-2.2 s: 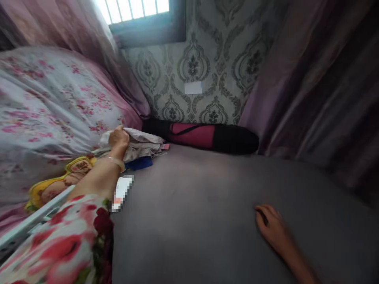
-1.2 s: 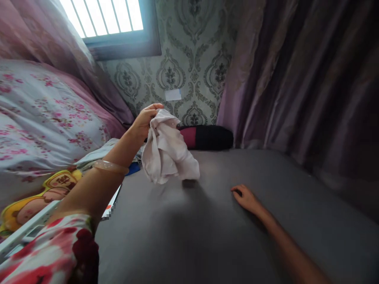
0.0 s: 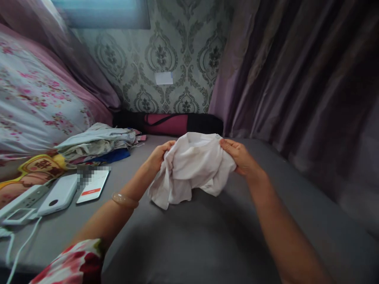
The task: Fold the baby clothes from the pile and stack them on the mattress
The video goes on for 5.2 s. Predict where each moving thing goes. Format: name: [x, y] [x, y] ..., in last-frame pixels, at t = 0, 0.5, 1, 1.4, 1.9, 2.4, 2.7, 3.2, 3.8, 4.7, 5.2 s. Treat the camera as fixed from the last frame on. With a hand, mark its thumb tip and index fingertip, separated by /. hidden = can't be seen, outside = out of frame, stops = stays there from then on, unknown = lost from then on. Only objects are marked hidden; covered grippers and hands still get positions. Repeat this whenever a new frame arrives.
white long-sleeved baby shirt: [194, 164] [204, 177] [208, 177] [201, 168] [194, 151] [191, 147] [188, 147] [192, 149] [195, 152] [196, 138] [184, 143]
left hand: [174, 150]/[177, 144] [188, 154]/[194, 161] [190, 158]/[188, 162] [179, 135]/[177, 136] [168, 104]/[167, 102] [169, 115]/[170, 116] [173, 114]/[171, 119] [172, 111]/[172, 115] [174, 115]/[173, 118] [166, 105]/[164, 106] [146, 106]/[148, 110]
right hand: [219, 142]/[214, 146] [229, 154]/[223, 157] [236, 155]/[231, 158] [233, 149]/[231, 146] [231, 108]/[229, 108] [224, 121]/[219, 119] [223, 115]/[223, 120] [224, 114]/[222, 120] [227, 116]/[226, 123] [232, 100]/[232, 103] [247, 94]/[239, 96]

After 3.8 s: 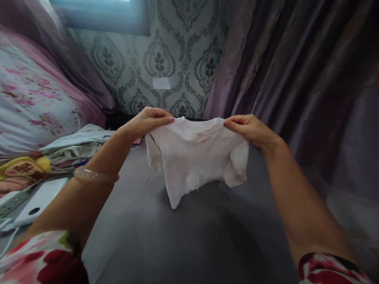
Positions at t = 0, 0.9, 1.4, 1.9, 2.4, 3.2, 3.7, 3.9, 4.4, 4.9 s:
white long-sleeved baby shirt: [195, 155] [197, 141] [191, 145] [186, 211] [181, 219] [185, 185] [185, 184] [185, 182] [185, 182] [185, 179]
left hand: [173, 118]/[172, 122] [166, 108]/[163, 109] [146, 109]/[148, 112] [153, 141]/[150, 145] [167, 167]/[164, 171] [172, 152]/[170, 154] [178, 151]/[176, 152] [177, 150]/[175, 152] [187, 154]/[189, 151] [207, 162]/[209, 160]
right hand: [223, 122]/[222, 128] [229, 107]/[228, 110] [243, 103]/[236, 104] [226, 146]/[224, 150] [204, 172]/[202, 174] [202, 155]/[201, 155] [197, 153]/[197, 153] [196, 153]/[197, 154] [229, 166]/[229, 166] [231, 187]/[234, 186]

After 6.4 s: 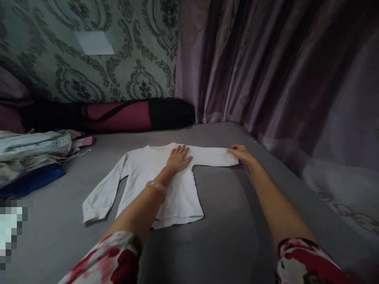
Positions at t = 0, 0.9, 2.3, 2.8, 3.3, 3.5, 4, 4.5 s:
white long-sleeved baby shirt: [162, 180] [162, 180] [162, 180] [157, 186] [152, 188] [157, 185] [161, 181] [162, 181]
left hand: [192, 157]/[189, 148] [191, 161]/[187, 148] [146, 172]/[143, 163] [101, 219]/[105, 211] [47, 181]/[51, 183] [51, 180]/[50, 180] [67, 175]/[66, 179] [64, 176]/[56, 179]
right hand: [227, 152]/[227, 152] [189, 150]/[188, 145] [225, 156]/[227, 151] [214, 149]/[217, 143] [197, 149]/[200, 143] [178, 151]/[179, 144] [130, 159]/[132, 152] [126, 160]/[130, 151]

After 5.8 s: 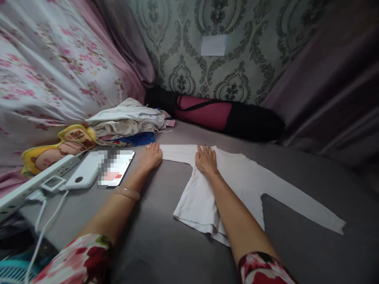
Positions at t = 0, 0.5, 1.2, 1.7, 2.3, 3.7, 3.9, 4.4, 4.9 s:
left hand: [160, 151]/[158, 145] [168, 153]/[168, 147] [170, 157]/[170, 151] [170, 155]/[169, 148] [168, 163]/[163, 167] [175, 209]/[171, 207] [204, 189]/[201, 189] [208, 220]/[211, 201] [193, 165]/[185, 166]
right hand: [198, 153]/[199, 146] [196, 153]/[202, 147] [234, 164]/[240, 157] [250, 174]/[255, 166] [274, 235]/[275, 249] [277, 266]/[263, 253] [253, 213]/[247, 217] [228, 229]/[225, 205] [202, 183]/[197, 174]

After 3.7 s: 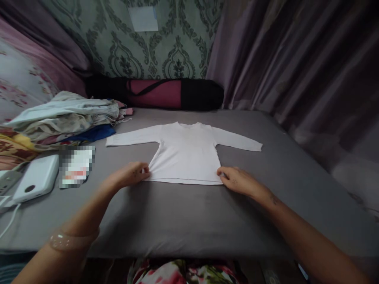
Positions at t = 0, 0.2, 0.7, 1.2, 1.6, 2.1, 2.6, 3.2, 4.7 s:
left hand: [150, 175]/[147, 177] [169, 152]/[169, 155] [178, 172]/[179, 161] [159, 140]/[153, 144] [155, 138]/[155, 139] [155, 139]/[157, 139] [158, 137]/[157, 135] [216, 159]/[213, 150] [155, 140]/[159, 144]
right hand: [224, 178]/[218, 176] [207, 155]/[205, 160] [193, 172]/[189, 159] [168, 150]/[163, 145] [159, 154]/[165, 143] [156, 157]/[157, 146] [161, 201]/[152, 201] [220, 145]/[216, 143] [205, 182]/[200, 168]

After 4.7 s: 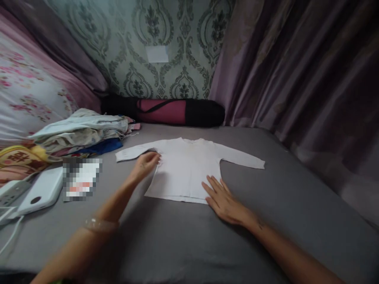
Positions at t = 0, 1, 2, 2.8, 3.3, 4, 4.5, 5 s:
left hand: [160, 156]/[163, 159] [123, 138]/[122, 138] [187, 174]/[185, 163] [171, 181]/[172, 173] [192, 162]/[193, 162] [219, 155]/[216, 146] [220, 159]/[216, 145] [215, 153]/[212, 142]
right hand: [207, 200]/[202, 185] [160, 154]/[163, 147] [197, 169]/[198, 159] [258, 161]/[255, 163] unknown

